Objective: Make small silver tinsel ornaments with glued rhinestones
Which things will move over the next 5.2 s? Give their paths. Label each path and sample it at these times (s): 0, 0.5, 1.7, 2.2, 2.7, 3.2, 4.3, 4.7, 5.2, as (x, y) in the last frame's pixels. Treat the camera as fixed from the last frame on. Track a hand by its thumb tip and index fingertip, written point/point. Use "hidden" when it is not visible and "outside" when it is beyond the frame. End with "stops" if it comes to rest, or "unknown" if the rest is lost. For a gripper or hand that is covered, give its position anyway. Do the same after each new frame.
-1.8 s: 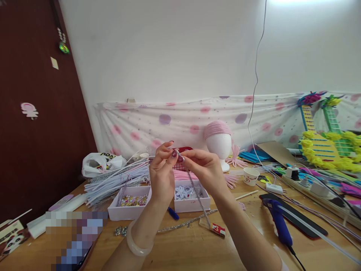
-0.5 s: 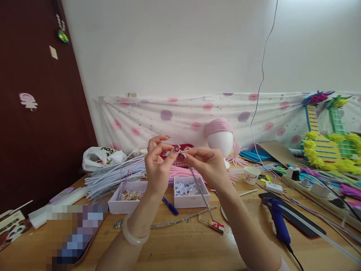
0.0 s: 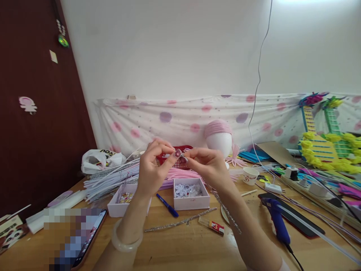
silver tinsel pipe cleaner: (215, 195) (233, 200) (212, 195) (232, 191) (225, 189) (197, 198) (211, 196) (221, 192) (224, 188)
left hand: (179, 154)/(178, 159) (185, 174)/(186, 181) (172, 151)/(175, 159) (186, 158)/(182, 168) (181, 153)/(178, 163) (170, 150)/(172, 159) (176, 151)/(174, 157) (184, 159)/(180, 164) (185, 162)/(179, 170)
right hand: (180, 160)/(179, 163) (192, 178)/(191, 182) (177, 158)/(180, 162) (189, 167)/(191, 167) (185, 161)/(184, 164) (173, 159)/(172, 160) (176, 159)/(176, 162) (183, 166)/(184, 170) (184, 172)/(183, 175)

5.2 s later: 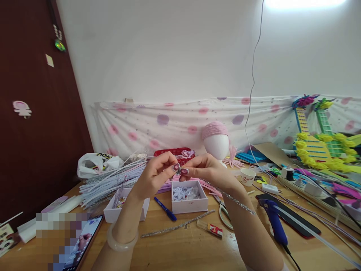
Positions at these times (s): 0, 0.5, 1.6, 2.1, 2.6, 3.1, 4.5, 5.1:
silver tinsel pipe cleaner: (219, 190) (201, 199) (215, 187) (194, 195) (211, 187) (171, 157) (180, 170) (173, 156)
left hand: (181, 164)/(175, 172) (170, 153)/(168, 162) (180, 162)/(175, 174) (169, 151)/(168, 166) (181, 162)/(176, 174) (169, 150)/(167, 165) (182, 161)/(173, 175) (171, 151)/(166, 169)
right hand: (180, 175)/(179, 177) (169, 162)/(169, 162) (182, 171)/(185, 171) (170, 161)/(173, 161) (181, 168)/(185, 170) (171, 161)/(173, 164) (178, 167)/(184, 172) (173, 159)/(175, 164)

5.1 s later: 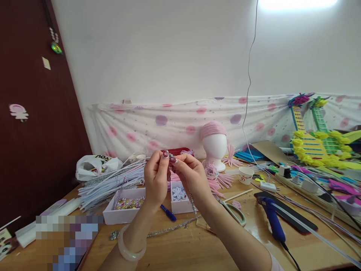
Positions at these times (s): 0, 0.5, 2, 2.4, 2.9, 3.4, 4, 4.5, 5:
silver tinsel pipe cleaner: (170, 157) (173, 165) (178, 171) (171, 159) (171, 161) (170, 158) (173, 168) (168, 157) (172, 170)
left hand: (168, 152)/(164, 169) (173, 161)/(166, 174) (178, 167)/(171, 181) (168, 156)/(168, 172) (169, 157)/(164, 174) (166, 156)/(166, 172) (171, 163)/(170, 176) (164, 154)/(165, 168) (172, 160)/(167, 176)
right hand: (171, 159)/(173, 164) (175, 165)/(179, 170) (181, 167)/(185, 170) (173, 157)/(172, 162) (174, 156)/(175, 161) (173, 157)/(173, 165) (174, 165)/(177, 167) (168, 162)/(167, 163) (175, 171)/(177, 173)

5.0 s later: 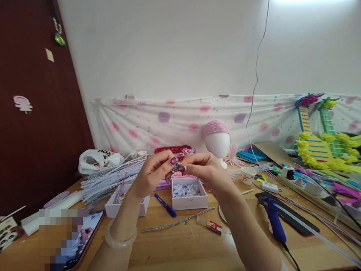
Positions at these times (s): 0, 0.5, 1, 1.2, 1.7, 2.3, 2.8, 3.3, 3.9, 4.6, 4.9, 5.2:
silver tinsel pipe cleaner: (176, 166) (173, 154) (179, 160) (176, 163) (178, 173) (181, 164) (183, 163) (181, 159) (176, 154) (184, 169) (176, 157) (178, 175)
left hand: (177, 157)/(171, 172) (170, 150)/(171, 164) (184, 166)/(186, 154) (183, 168)/(185, 160) (186, 177)/(190, 169) (183, 169)/(178, 169) (181, 166)/(179, 168) (179, 158)/(178, 160) (173, 154)/(171, 155) (185, 160)/(172, 174) (173, 152)/(164, 168) (181, 165)/(166, 176)
right hand: (179, 168)/(181, 169) (175, 157)/(175, 159) (182, 159)/(183, 162) (179, 164)/(182, 168) (180, 174)/(184, 175) (183, 168)/(187, 173) (185, 162)/(189, 167) (186, 161)/(184, 165) (176, 160)/(178, 164) (184, 175)/(187, 176) (176, 161)/(184, 169) (180, 175)/(182, 175)

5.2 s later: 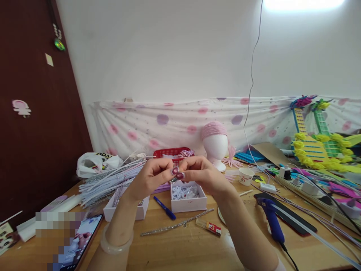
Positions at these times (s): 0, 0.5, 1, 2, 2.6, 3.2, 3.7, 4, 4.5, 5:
silver tinsel pipe cleaner: (175, 177) (175, 160) (169, 157) (171, 157) (180, 173) (170, 158) (172, 166) (177, 171) (173, 161) (172, 163)
left hand: (179, 167)/(164, 179) (170, 153)/(164, 170) (164, 154)/(165, 170) (168, 157)/(171, 171) (177, 168)/(171, 182) (166, 158)/(165, 174) (171, 158)/(162, 177) (176, 165)/(167, 182) (169, 155)/(165, 173) (168, 156)/(163, 175)
right hand: (177, 177)/(179, 177) (179, 162)/(178, 167) (170, 163)/(171, 165) (173, 156)/(170, 159) (182, 170)/(186, 174) (172, 158)/(166, 161) (173, 164)/(177, 176) (176, 168)/(180, 181) (179, 161)/(182, 181) (176, 162)/(176, 175)

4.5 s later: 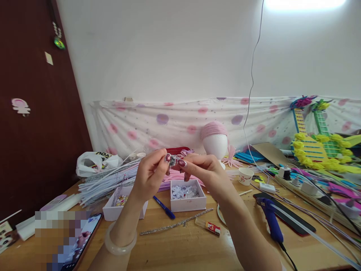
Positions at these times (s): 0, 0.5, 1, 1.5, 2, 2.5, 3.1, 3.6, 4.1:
silver tinsel pipe cleaner: (173, 160) (172, 162) (180, 174) (172, 160) (184, 180) (173, 162) (178, 158) (185, 179) (180, 157)
left hand: (169, 154)/(165, 172) (168, 156)/(163, 174) (175, 168)/(163, 181) (167, 159)/(166, 176) (184, 173)/(171, 184) (168, 155)/(162, 172) (174, 157)/(173, 170) (187, 179)/(173, 187) (177, 157)/(177, 169)
right hand: (178, 160)/(182, 180) (176, 162)/(176, 174) (183, 179)/(184, 179) (173, 165)/(175, 165) (185, 183)/(184, 181) (173, 165)/(174, 164) (178, 158)/(180, 160) (185, 176)/(187, 180) (181, 154)/(178, 160)

